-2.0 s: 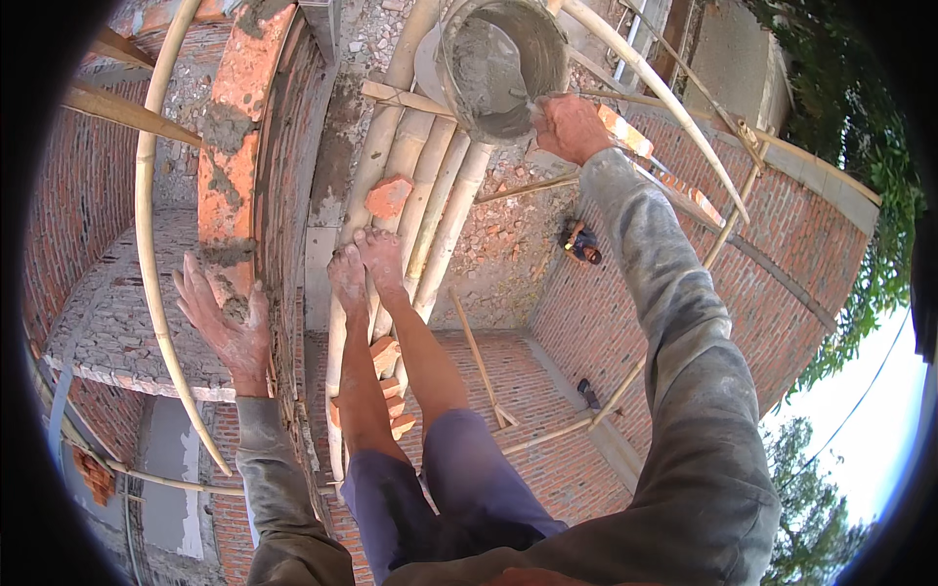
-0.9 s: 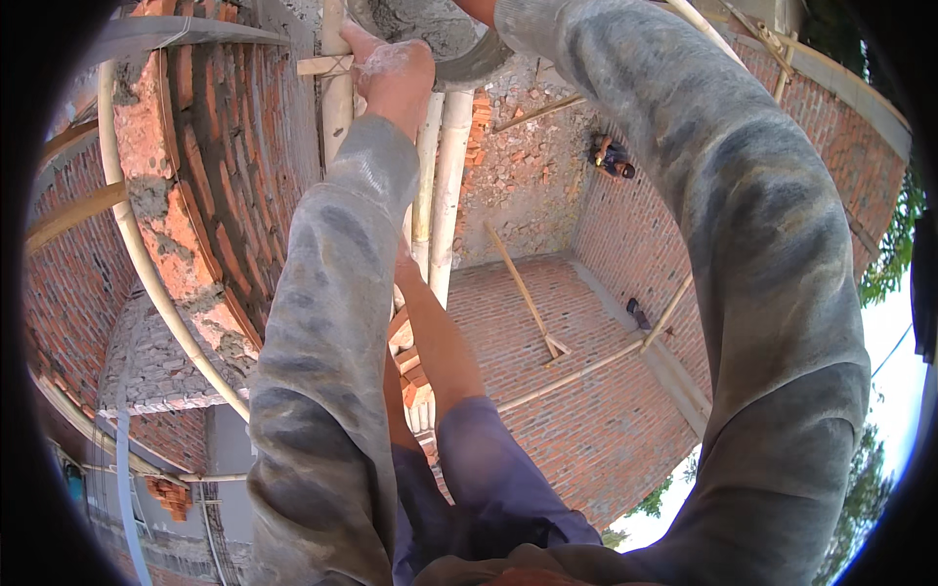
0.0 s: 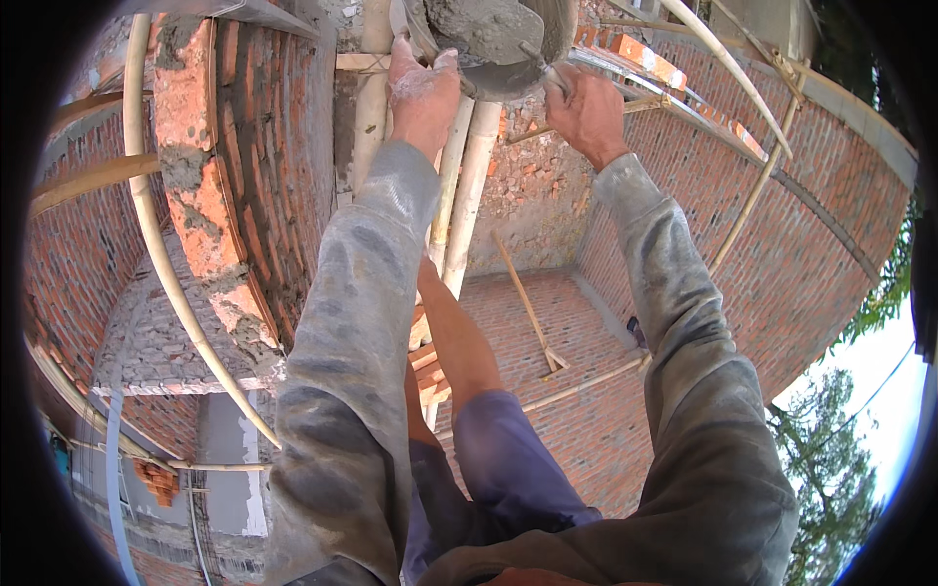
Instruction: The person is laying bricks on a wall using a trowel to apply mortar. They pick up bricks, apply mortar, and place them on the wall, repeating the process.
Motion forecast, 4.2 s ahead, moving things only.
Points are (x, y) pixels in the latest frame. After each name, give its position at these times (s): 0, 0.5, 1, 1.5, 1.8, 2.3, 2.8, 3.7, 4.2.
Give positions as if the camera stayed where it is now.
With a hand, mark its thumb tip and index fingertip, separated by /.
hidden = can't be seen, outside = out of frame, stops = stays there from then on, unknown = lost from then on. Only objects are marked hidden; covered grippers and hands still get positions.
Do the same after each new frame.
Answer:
steel trowel with wooden handle: (506, 35) (491, 35) (502, 50) (506, 55) (513, 58) (563, 68) (343, 367) (315, 386) (332, 379)
left hand: (452, 59)/(408, 42) (240, 294)/(192, 268) (231, 281)/(207, 258) (237, 276)/(211, 258) (236, 277)/(211, 258) (193, 337)/(193, 305) (256, 385)/(270, 362) (268, 392)/(266, 370) (279, 412)/(260, 382)
right hand: (549, 90)/(553, 78) (518, 82)/(524, 76) (533, 91)/(544, 82) (529, 88)/(531, 92) (540, 95)/(543, 97) (608, 139)/(613, 129) (406, 396)/(401, 379) (372, 416)/(364, 410) (375, 414)/(371, 400)

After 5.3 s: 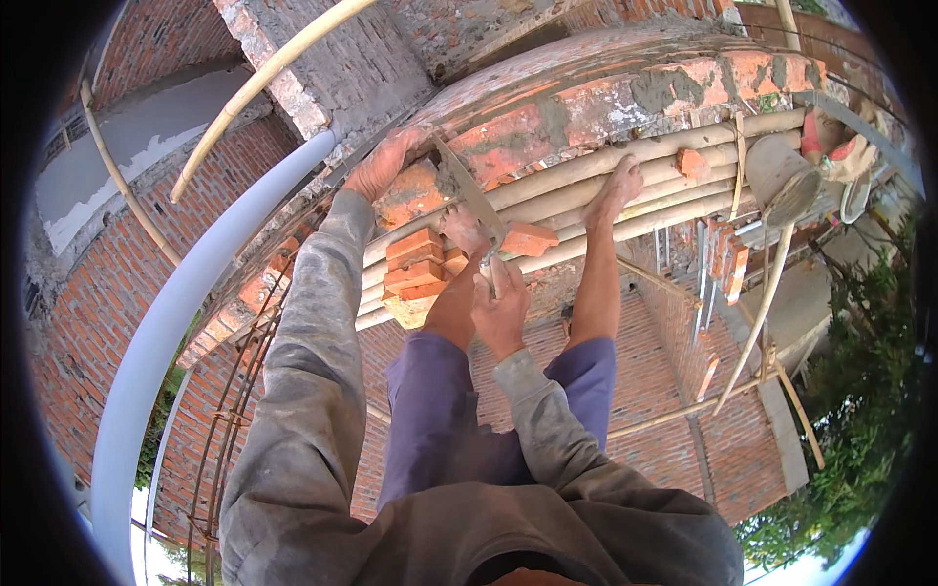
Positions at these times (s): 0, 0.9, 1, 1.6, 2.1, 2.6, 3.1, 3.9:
steel trowel with wooden handle: (476, 205) (483, 191) (483, 190) (489, 187) (422, 236) (450, 271) (686, 191) (800, 242)
left hand: (420, 131)/(439, 132) (418, 124)/(442, 128) (416, 121)/(443, 126) (417, 118)/(449, 124) (418, 129)/(440, 133) (445, 133)/(443, 134) (461, 128)/(448, 132) (858, 219)/(870, 172)
right hand: (481, 277)/(491, 256) (482, 270)/(498, 253) (487, 268)/(500, 252) (523, 240)/(527, 224) (447, 290)/(453, 288) (449, 290)/(442, 307) (690, 183)/(680, 189) (784, 265)/(786, 266)

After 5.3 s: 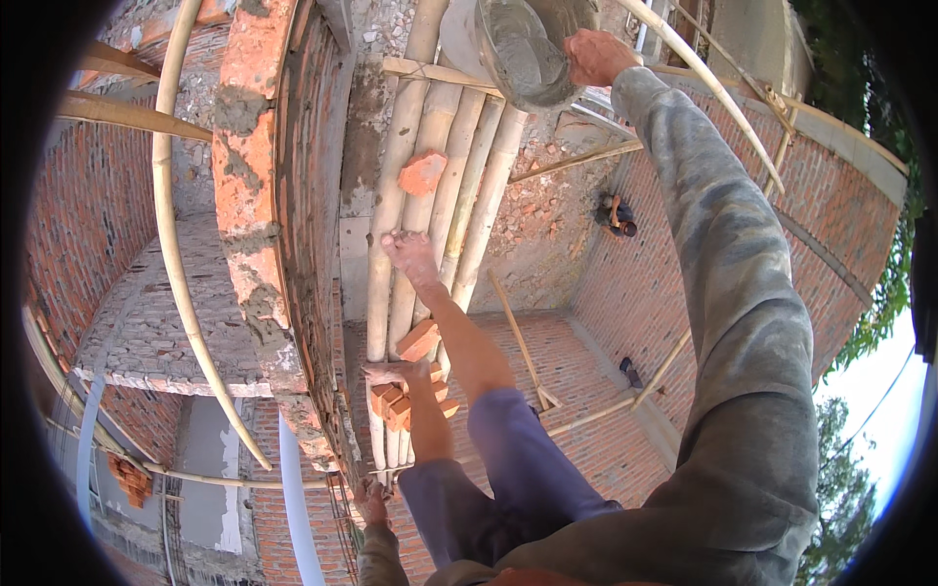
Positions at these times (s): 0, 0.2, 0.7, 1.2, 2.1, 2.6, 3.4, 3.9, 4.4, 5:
steel trowel with wooden handle: (545, 59) (531, 71) (546, 57) (558, 87) (309, 454) (316, 441) (343, 447) (342, 453) (305, 479) (306, 464)
left hand: (378, 485)/(372, 476) (379, 481)/(372, 472) (361, 470)/(354, 459) (365, 477)/(357, 465) (298, 433)/(303, 416) (293, 435)/(300, 417) (289, 441)/(298, 426) (285, 443)/(296, 426) (292, 452)/(291, 429) (343, 483)/(331, 473)
right hand: (577, 65)/(581, 58) (566, 98)/(571, 85) (577, 98)/(583, 91) (612, 146)/(616, 153) (326, 455)/(314, 450) (352, 459)/(348, 450) (370, 461)/(379, 454) (370, 467)/(373, 457) (320, 490)/(325, 481) (335, 480)/(340, 474)

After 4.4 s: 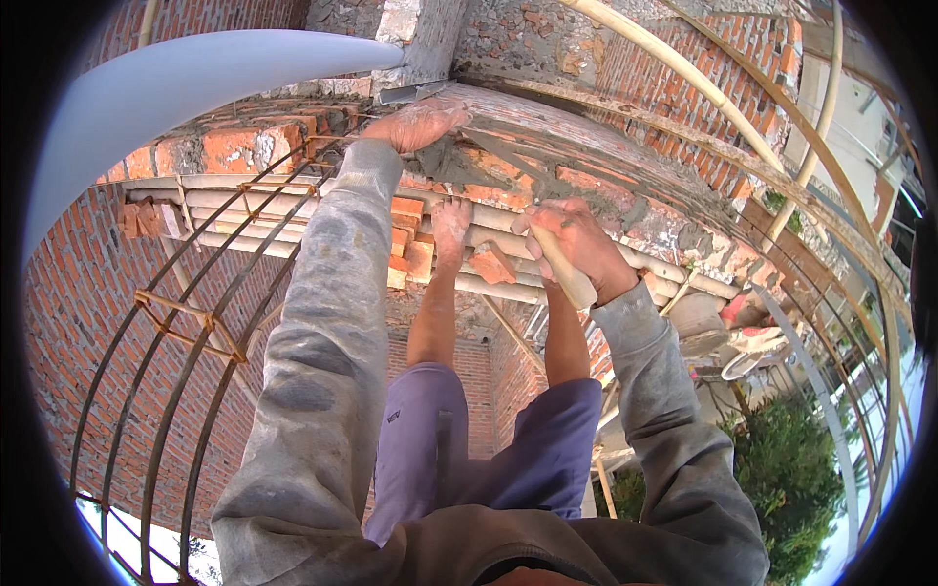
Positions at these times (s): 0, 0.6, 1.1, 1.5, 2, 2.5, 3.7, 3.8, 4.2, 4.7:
steel trowel with wooden handle: (516, 179) (532, 187) (484, 192) (520, 170) (497, 186) (502, 180) (545, 180) (536, 184) (486, 245) (541, 256)
left hand: (469, 116)/(461, 105) (410, 213)/(398, 176) (387, 194)/(420, 173) (389, 197)/(416, 166) (392, 191)/(417, 161) (394, 194)/(420, 164) (410, 197)/(424, 172) (413, 196)/(426, 172) (381, 246)/(397, 229) (423, 258)/(421, 244)
right hand: (527, 224)/(524, 229) (543, 257)/(556, 269) (534, 235)/(552, 223) (546, 232)/(567, 234) (538, 235)/(558, 227) (557, 220)/(574, 200) (606, 211)/(623, 207) (601, 222)/(615, 214) (510, 285)/(516, 266) (555, 316)/(560, 305)

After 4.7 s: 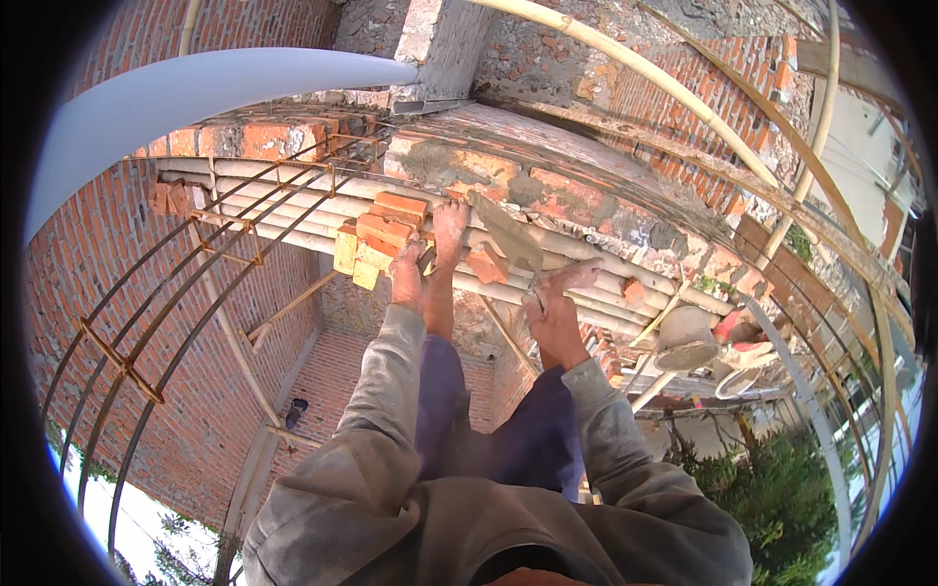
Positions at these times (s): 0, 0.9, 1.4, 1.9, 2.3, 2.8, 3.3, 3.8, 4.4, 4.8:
steel trowel with wooden handle: (513, 242) (675, 279) (620, 289) (696, 353) stops
left hand: (417, 242)/(418, 234) (460, 256)/(452, 236) (554, 298)/(541, 273) (669, 311)/(662, 289) (711, 334)/(710, 320) (625, 314)/(616, 296) (604, 335)/(592, 318) (595, 336)/(583, 317) stops
right hand: (526, 298)/(533, 290) (653, 302)/(639, 304) (611, 337)/(599, 335) (686, 361)/(684, 364) (760, 325)/(758, 320) (766, 295)/(761, 300) (771, 304)/(770, 303) (761, 297)/(763, 293) (770, 296)/(768, 289) (769, 302)/(767, 299)

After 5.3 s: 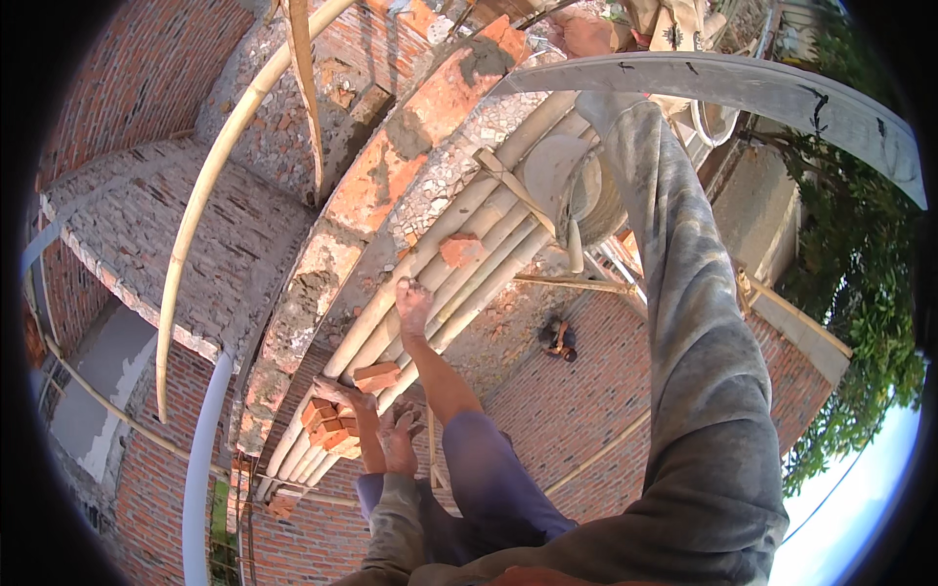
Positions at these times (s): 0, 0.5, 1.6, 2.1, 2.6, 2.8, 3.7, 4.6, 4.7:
left hand: (408, 414)/(402, 399) (412, 412)/(406, 397) (418, 410)/(413, 394) (415, 411)/(411, 396) (408, 415)/(404, 399) (403, 416)/(399, 400) (410, 428)/(409, 411) (477, 104)/(474, 58) (533, 78)/(518, 28)
right hand: (547, 19)/(550, 17) (561, 21)/(565, 19) (519, 96)/(515, 104) (524, 93)/(520, 93) (473, 47)/(483, 43) (484, 11)/(487, 12) (494, 97)/(490, 79) (589, 15)/(586, 19) (586, 18)/(583, 22)

